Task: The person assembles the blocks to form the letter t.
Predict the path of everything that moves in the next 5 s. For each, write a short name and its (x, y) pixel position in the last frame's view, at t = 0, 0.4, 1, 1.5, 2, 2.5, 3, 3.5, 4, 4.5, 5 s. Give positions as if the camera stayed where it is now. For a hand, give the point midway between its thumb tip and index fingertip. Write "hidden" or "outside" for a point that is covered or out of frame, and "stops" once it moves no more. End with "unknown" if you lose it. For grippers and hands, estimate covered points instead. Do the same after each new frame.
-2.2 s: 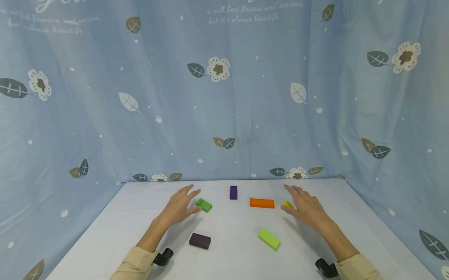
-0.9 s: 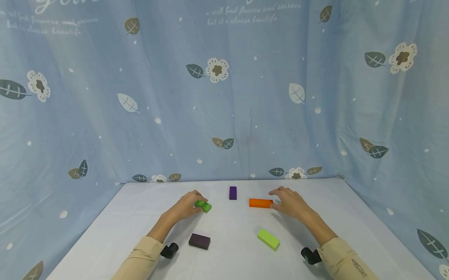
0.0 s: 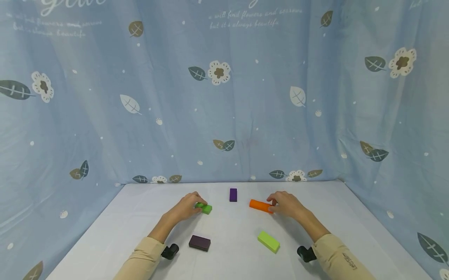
long orange block: (261, 206) (261, 207) (261, 208) (260, 208) (261, 207) (260, 207) (261, 206) (261, 207) (259, 210) (255, 211) (247, 215)
right hand: (268, 209) (267, 212) (260, 210) (258, 211) (258, 210) (258, 210) (258, 209) (257, 209) (255, 212) (250, 213) (244, 217)

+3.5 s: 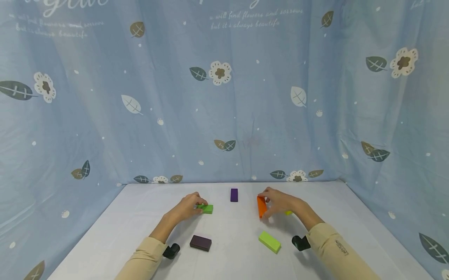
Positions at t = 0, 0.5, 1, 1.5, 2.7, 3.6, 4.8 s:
long orange block: (262, 207) (260, 210) (255, 211) (248, 215) (237, 224) stops
right hand: (258, 209) (256, 212) (251, 213) (245, 217) (233, 227) (232, 227) (233, 230)

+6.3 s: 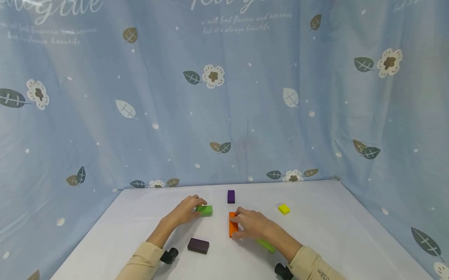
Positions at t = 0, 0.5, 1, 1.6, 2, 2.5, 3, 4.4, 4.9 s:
small green block: (204, 211) (205, 209) (208, 208) (214, 208) (218, 209) (221, 208) (223, 209) stops
left hand: (201, 211) (202, 210) (205, 210) (212, 211) (215, 212) (218, 212) (220, 211) stops

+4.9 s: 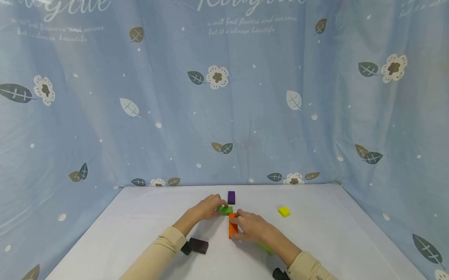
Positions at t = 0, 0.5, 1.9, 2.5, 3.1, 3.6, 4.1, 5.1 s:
left hand: (222, 213) (224, 214) (228, 228) (229, 230) (230, 230) (230, 230) (230, 230) (227, 226)
right hand: (229, 233) (229, 233) (229, 233) (228, 234) (229, 233) (230, 232) (231, 232) (219, 248)

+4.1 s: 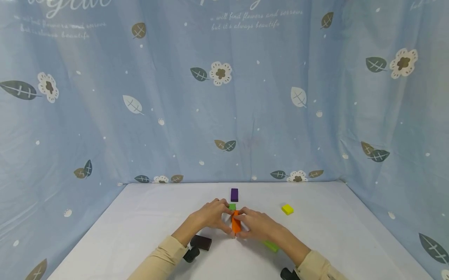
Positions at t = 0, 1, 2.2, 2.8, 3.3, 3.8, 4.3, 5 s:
dark brown block: (201, 242) (201, 242) (201, 242) (201, 241) (202, 242) (202, 242) (202, 243) (211, 244)
left hand: (233, 228) (230, 223) (226, 218) stops
right hand: (234, 229) (222, 245) (207, 248) (207, 248) (207, 249) (207, 250) (207, 250) (217, 248)

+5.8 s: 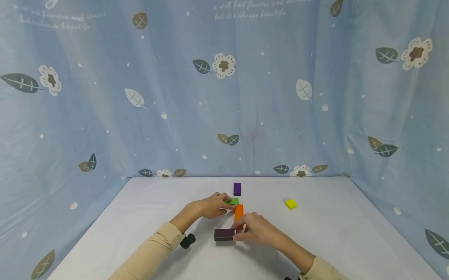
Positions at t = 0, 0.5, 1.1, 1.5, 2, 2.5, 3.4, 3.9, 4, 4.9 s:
dark brown block: (224, 235) (233, 227) (244, 214) (252, 209) (256, 205) (258, 202) (258, 197) (258, 196) (257, 196) (251, 198)
right hand: (231, 238) (239, 230) (251, 217) (258, 212) (262, 209) (265, 205) (265, 200) (264, 198) (263, 198) (256, 201)

